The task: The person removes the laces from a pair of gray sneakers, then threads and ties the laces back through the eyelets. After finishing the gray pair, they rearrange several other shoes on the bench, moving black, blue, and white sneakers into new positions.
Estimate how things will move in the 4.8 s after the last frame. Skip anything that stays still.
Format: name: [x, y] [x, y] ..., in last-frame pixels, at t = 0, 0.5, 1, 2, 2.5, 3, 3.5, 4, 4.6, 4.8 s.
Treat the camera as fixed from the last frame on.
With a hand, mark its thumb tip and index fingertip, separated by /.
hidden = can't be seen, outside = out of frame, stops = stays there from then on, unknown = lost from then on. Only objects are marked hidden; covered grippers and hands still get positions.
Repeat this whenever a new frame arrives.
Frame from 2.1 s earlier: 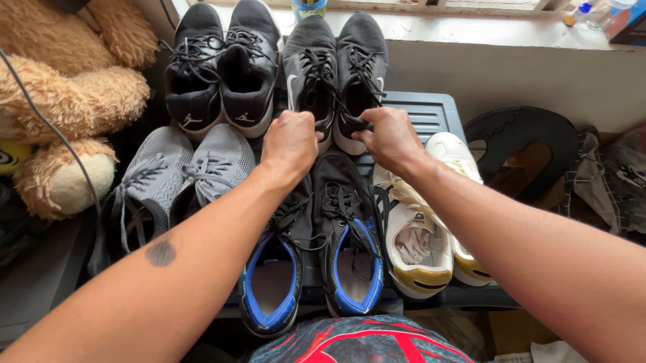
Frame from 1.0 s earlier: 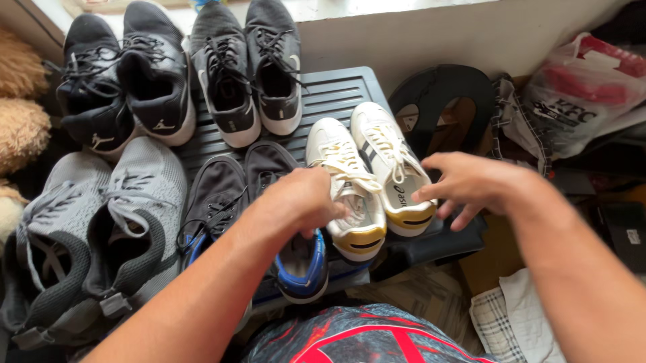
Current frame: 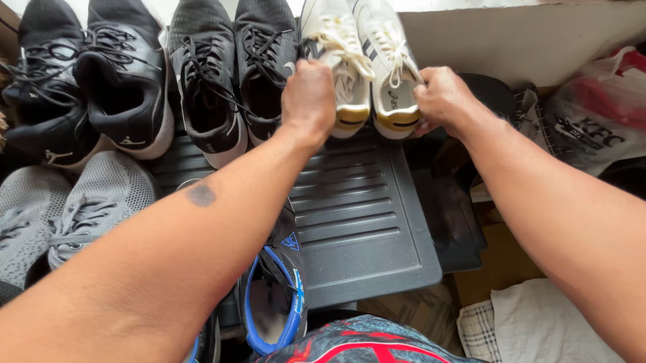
white sneaker with gold heel: [337, 63] [333, 63] [331, 71] [326, 79] stops
white sneaker with gold heel: [388, 63] [384, 61] [384, 68] [383, 77] stops
black and blue sneaker: [202, 338] [202, 338] [202, 338] [180, 330] [236, 312] [248, 295] [252, 280] stops
black and blue sneaker: [273, 277] [273, 277] [273, 277] [273, 277] [314, 271] [316, 251] [317, 259] stops
light gray knit sneaker: [22, 232] [22, 232] [22, 232] [22, 232] [22, 232] [22, 232] [22, 232] [22, 232] [96, 276] [85, 281]
light gray knit sneaker: [99, 212] [99, 212] [99, 212] [99, 212] [99, 212] [99, 212] [99, 212] [99, 212] [171, 255] [169, 257]
left hand: [321, 78]/[313, 74] [309, 85]/[311, 81] [324, 98]/[311, 99] [180, 292]/[179, 283] [224, 276]/[233, 270] [238, 264]/[243, 250] [257, 266]/[238, 235] outside [13, 334]/[30, 286] [32, 318]/[48, 276]
right hand: [417, 88]/[406, 91] [410, 83]/[412, 54] [399, 93]/[421, 66] [274, 287]/[298, 235] [347, 269]/[331, 241] [348, 258]/[337, 225] [324, 269]/[339, 220] [54, 328]/[125, 279] [154, 303]/[177, 313] [152, 301]/[178, 281]

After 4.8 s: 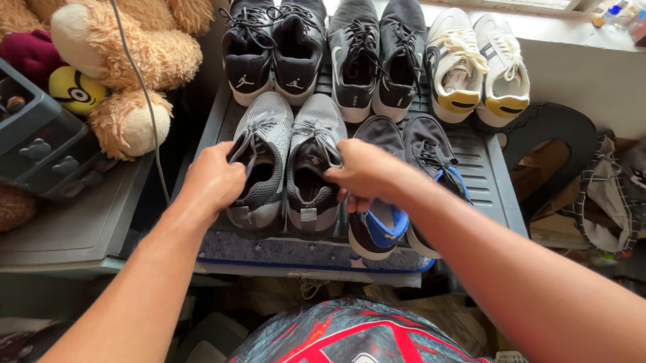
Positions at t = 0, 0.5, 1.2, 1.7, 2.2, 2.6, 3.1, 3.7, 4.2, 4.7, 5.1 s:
left hand: [236, 166]/[243, 147] [253, 66]/[294, 83] [237, 71]/[283, 81] [211, 71]/[261, 77] [201, 68]/[254, 72] [198, 63]/[255, 66] [103, 90]/[178, 90] [108, 96]/[181, 93] [115, 86]/[185, 86] stops
right hand: [327, 170]/[338, 168] [470, 73]/[413, 91] [500, 96]/[449, 106] unknown

